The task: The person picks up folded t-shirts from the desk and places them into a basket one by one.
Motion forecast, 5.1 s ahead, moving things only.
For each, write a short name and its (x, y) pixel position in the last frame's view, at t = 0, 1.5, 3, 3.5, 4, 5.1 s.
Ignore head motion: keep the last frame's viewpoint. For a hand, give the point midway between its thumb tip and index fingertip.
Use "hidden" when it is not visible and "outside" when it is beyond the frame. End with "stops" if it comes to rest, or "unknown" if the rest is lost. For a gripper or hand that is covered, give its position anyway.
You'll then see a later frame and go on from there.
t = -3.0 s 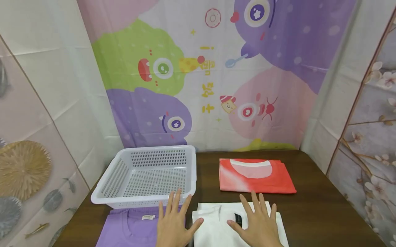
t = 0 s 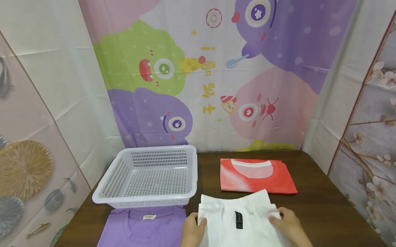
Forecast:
white folded t-shirt: (239, 226) (205, 207) (160, 180) (151, 172) (147, 167) (147, 173)
left hand: (201, 212) (161, 191) (119, 169) (111, 161) (106, 158) (110, 170)
right hand: (266, 212) (237, 188) (197, 167) (188, 160) (181, 156) (181, 168)

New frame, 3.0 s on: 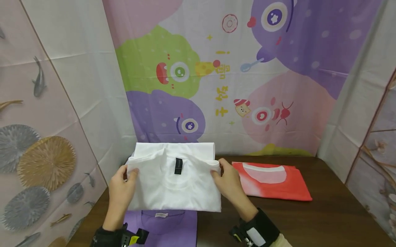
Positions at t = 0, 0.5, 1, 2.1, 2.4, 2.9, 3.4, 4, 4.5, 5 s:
white folded t-shirt: (175, 178) (166, 170) (162, 165) (161, 171) (161, 173) (161, 175) (161, 176) (162, 177) (166, 180) (166, 180)
left hand: (136, 166) (128, 158) (124, 155) (127, 167) (128, 171) (127, 174) (130, 177) (135, 176) stops
right hand: (211, 167) (202, 160) (195, 156) (193, 168) (192, 171) (191, 173) (190, 173) (186, 175) stops

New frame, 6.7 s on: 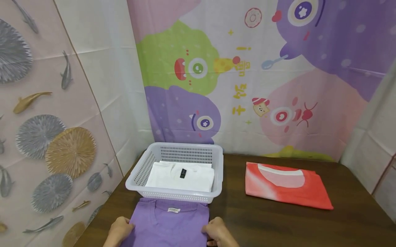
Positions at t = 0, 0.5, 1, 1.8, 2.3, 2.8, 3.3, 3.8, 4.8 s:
purple folded t-shirt: (168, 226) (177, 229) (194, 230) (205, 231) (229, 234) (241, 235) (242, 235) stops
right hand: (203, 225) (214, 232) (229, 231) (242, 231) (268, 233) (278, 236) (273, 230) (271, 226) (269, 218)

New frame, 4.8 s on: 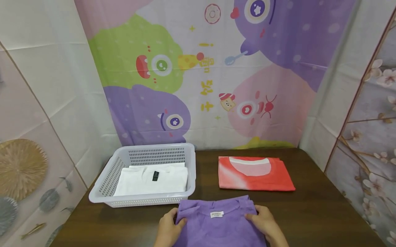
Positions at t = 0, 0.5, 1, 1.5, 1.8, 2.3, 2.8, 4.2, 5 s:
purple folded t-shirt: (218, 226) (218, 224) (219, 222) (218, 220) (217, 219) (213, 216) (205, 212) (164, 187) (140, 160)
left hand: (184, 212) (184, 211) (181, 210) (178, 208) (176, 206) (171, 202) (162, 197) (117, 171) (95, 145)
right hand: (241, 208) (243, 205) (245, 202) (245, 203) (245, 202) (242, 199) (236, 194) (201, 168) (177, 143)

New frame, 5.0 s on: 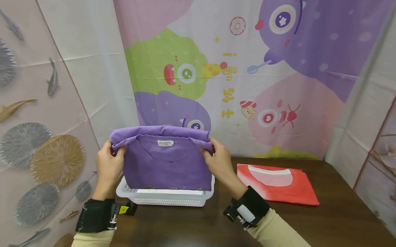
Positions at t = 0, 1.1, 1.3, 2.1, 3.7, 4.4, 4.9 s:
purple folded t-shirt: (165, 160) (166, 173) (166, 174) (169, 177) (174, 176) (174, 176) (171, 178)
left hand: (126, 143) (134, 163) (134, 165) (138, 170) (142, 184) (140, 182) (137, 178)
right hand: (200, 146) (196, 164) (195, 164) (197, 170) (192, 186) (195, 180) (192, 181)

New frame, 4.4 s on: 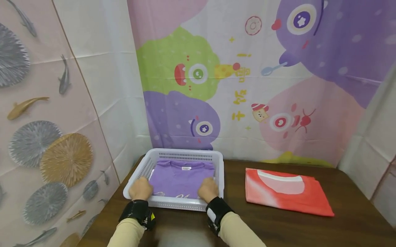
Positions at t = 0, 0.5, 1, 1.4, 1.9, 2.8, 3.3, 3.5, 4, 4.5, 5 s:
left hand: (148, 183) (145, 179) (159, 187) (160, 186) (160, 185) (193, 187) (233, 193) (244, 193) (246, 193) (242, 192) (246, 193)
right hand: (203, 184) (201, 184) (186, 192) (186, 191) (187, 191) (197, 191) (231, 186) (245, 187) (289, 197) unknown

